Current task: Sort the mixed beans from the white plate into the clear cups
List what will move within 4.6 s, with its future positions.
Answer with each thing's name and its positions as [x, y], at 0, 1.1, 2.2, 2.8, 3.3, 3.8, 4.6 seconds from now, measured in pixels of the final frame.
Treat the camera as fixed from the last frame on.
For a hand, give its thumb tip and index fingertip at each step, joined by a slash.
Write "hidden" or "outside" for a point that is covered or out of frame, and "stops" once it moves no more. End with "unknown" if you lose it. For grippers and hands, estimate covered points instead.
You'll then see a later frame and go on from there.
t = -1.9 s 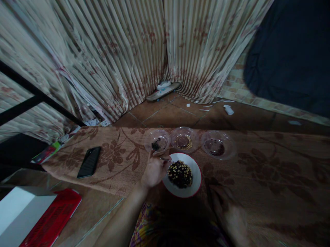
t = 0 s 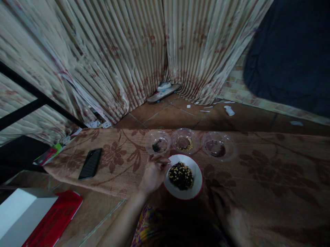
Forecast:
metal tweezers: [165, 163] [167, 163] [165, 162] [166, 162] [166, 162] [167, 149] [164, 162]
left hand: [170, 164]/[172, 167] [173, 164]/[175, 169] [172, 163]/[174, 167] [172, 164]/[175, 168] [172, 163]/[175, 169] [174, 149]/[176, 153] [170, 163]/[173, 166]

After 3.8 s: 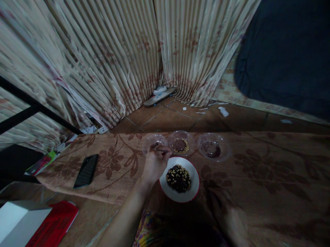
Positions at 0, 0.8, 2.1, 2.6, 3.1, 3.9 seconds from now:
metal tweezers: [164, 152] [161, 165] [165, 164] stops
left hand: [170, 152]/[173, 156] [167, 166]/[170, 168] [170, 165]/[174, 169] [170, 166]/[173, 168] [170, 166]/[173, 169] [172, 165]/[174, 171]

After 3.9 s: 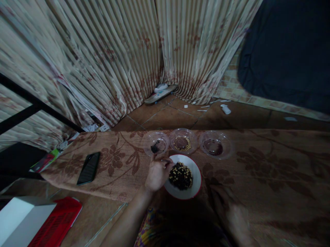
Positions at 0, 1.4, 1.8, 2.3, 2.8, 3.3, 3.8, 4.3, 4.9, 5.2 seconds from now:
metal tweezers: [166, 162] [167, 163] [186, 172] [194, 173] [202, 173] [201, 172] [202, 175] [202, 175] [210, 153] [210, 162]
left hand: [173, 163]/[175, 169] [173, 164]/[175, 168] [186, 179]/[186, 179] [153, 172]/[154, 171] [155, 179]/[157, 179] stops
right hand: [215, 194]/[210, 187] [216, 194]/[210, 188] [185, 183]/[186, 173] [189, 175]/[189, 172] [195, 174]/[196, 172] [196, 175]/[197, 173] [196, 177]/[196, 175] [197, 177]/[197, 176] [198, 153]/[201, 153] unknown

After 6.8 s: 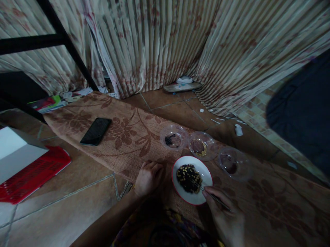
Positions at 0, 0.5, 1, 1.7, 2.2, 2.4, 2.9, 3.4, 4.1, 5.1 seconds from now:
metal tweezers: [213, 196] [213, 196] [213, 196] [270, 185] [257, 191] [233, 192] [221, 190] [219, 189] [207, 192] [216, 189]
right hand: [205, 193]/[205, 191] [205, 193]/[204, 191] [205, 194]/[204, 192] [261, 179]/[261, 182] [253, 186]/[253, 187] [232, 187]/[229, 185] [219, 189]/[220, 189] [217, 191]/[213, 188] [204, 192]/[200, 189] [214, 191]/[212, 189]

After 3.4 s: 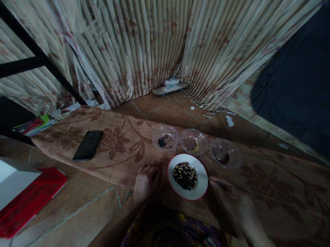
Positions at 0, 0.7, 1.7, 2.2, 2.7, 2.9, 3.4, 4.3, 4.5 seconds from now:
metal tweezers: [213, 181] [202, 186] [211, 181] [213, 183] [217, 181] [229, 171] [224, 171] [211, 178] [212, 177]
right hand: [211, 183]/[208, 181] [199, 186]/[196, 185] [209, 183]/[208, 182] [210, 185]/[208, 183] [215, 182]/[213, 181] [217, 166]/[216, 166] [213, 169]/[213, 167] [209, 180]/[206, 179] [211, 179]/[209, 178]

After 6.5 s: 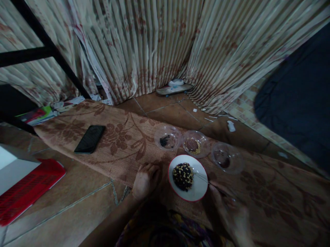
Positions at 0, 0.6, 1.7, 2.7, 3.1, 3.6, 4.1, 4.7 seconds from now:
metal tweezers: [213, 185] [212, 187] [258, 183] [212, 186] [212, 186] [217, 186] [214, 186] [211, 186]
right hand: [212, 188]/[210, 186] [209, 188]/[206, 186] [250, 177]/[249, 177] [210, 188]/[208, 187] [211, 188]/[208, 186] [217, 187]/[215, 185] unknown

